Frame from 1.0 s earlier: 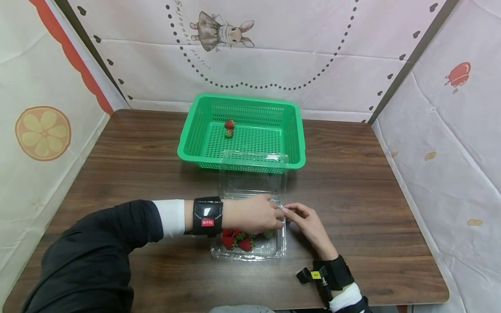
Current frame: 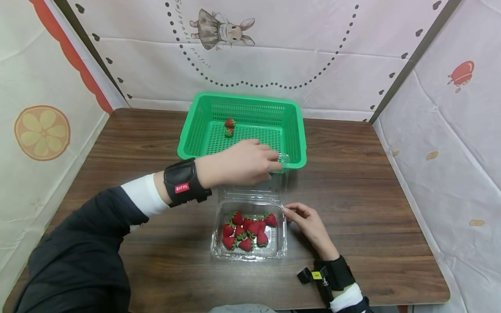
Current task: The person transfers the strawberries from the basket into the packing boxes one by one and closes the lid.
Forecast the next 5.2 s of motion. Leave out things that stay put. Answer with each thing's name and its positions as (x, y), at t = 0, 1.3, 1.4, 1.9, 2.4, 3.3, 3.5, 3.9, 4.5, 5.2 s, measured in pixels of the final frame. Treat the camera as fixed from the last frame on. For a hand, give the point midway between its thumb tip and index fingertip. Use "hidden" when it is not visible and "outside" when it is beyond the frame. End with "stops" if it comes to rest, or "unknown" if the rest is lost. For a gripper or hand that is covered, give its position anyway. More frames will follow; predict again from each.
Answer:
small strawberry with leafy cap: (229, 132) (229, 132) (229, 132) (229, 132) (229, 132) hidden hidden hidden hidden (234, 112)
left hand: (263, 173) (232, 106) (231, 106) (230, 115) (227, 126) (222, 134) (223, 133) (222, 134) (224, 127) (224, 116)

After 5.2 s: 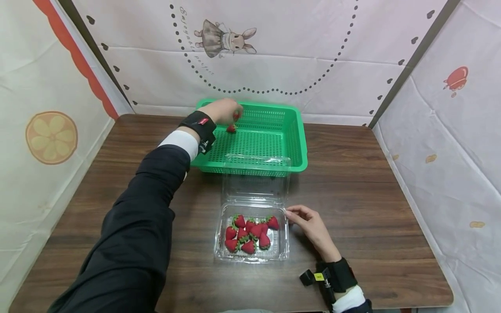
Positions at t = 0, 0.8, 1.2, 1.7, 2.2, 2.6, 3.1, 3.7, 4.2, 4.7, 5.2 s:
small strawberry with leafy cap: (236, 116) (256, 118) (271, 123) (279, 149) hidden hidden hidden hidden hidden hidden hidden
left hand: (227, 121) (248, 125) (263, 132) (270, 154) (269, 184) (270, 213) (267, 221) (260, 231) (259, 235) stops

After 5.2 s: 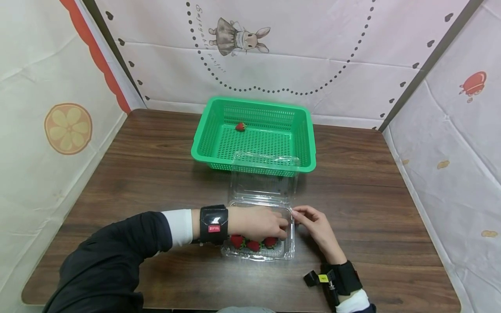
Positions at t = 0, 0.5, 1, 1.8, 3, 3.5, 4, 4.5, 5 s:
left hand: (264, 235) (264, 236) (265, 237) (277, 205) (263, 108) (249, 95) (240, 97) (236, 107) (235, 114)

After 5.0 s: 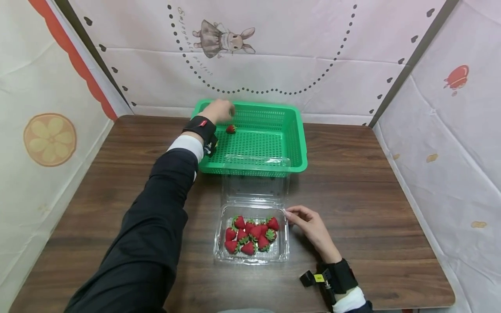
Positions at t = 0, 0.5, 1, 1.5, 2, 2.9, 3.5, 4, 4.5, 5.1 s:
red strawberry: (231, 130) (231, 130) hidden hidden hidden (240, 116) (245, 111) (258, 112) (272, 133) (266, 163)
left hand: (224, 116) (226, 123) (227, 129) (227, 133) (226, 131) (232, 118) (239, 114) (253, 118) (267, 139) (260, 169)

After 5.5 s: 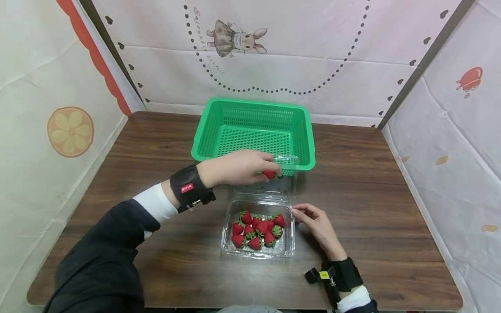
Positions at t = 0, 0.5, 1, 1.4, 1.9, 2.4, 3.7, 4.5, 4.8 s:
red strawberry: (269, 174) (262, 193) (254, 214) (251, 222) (250, 225) (250, 224) (248, 221) (247, 216) (247, 216)
left hand: (263, 180) (255, 199) (247, 217) (243, 225) (244, 227) (244, 225) (241, 221) (227, 191) (225, 180)
right hand: (283, 209) (282, 209) (283, 209) (283, 209) (283, 209) (283, 208) (283, 208) (285, 203) (287, 197)

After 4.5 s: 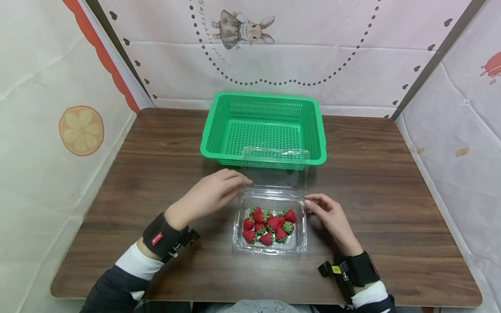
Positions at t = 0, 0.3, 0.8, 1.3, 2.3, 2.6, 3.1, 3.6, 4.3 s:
left hand: (237, 187) (235, 176) (238, 158) (237, 148) (239, 149) (239, 147) (238, 148) (237, 161) (230, 200)
right hand: (296, 199) (298, 193) (304, 172) (303, 154) (293, 156) (294, 153) (296, 154) (299, 168) (300, 203)

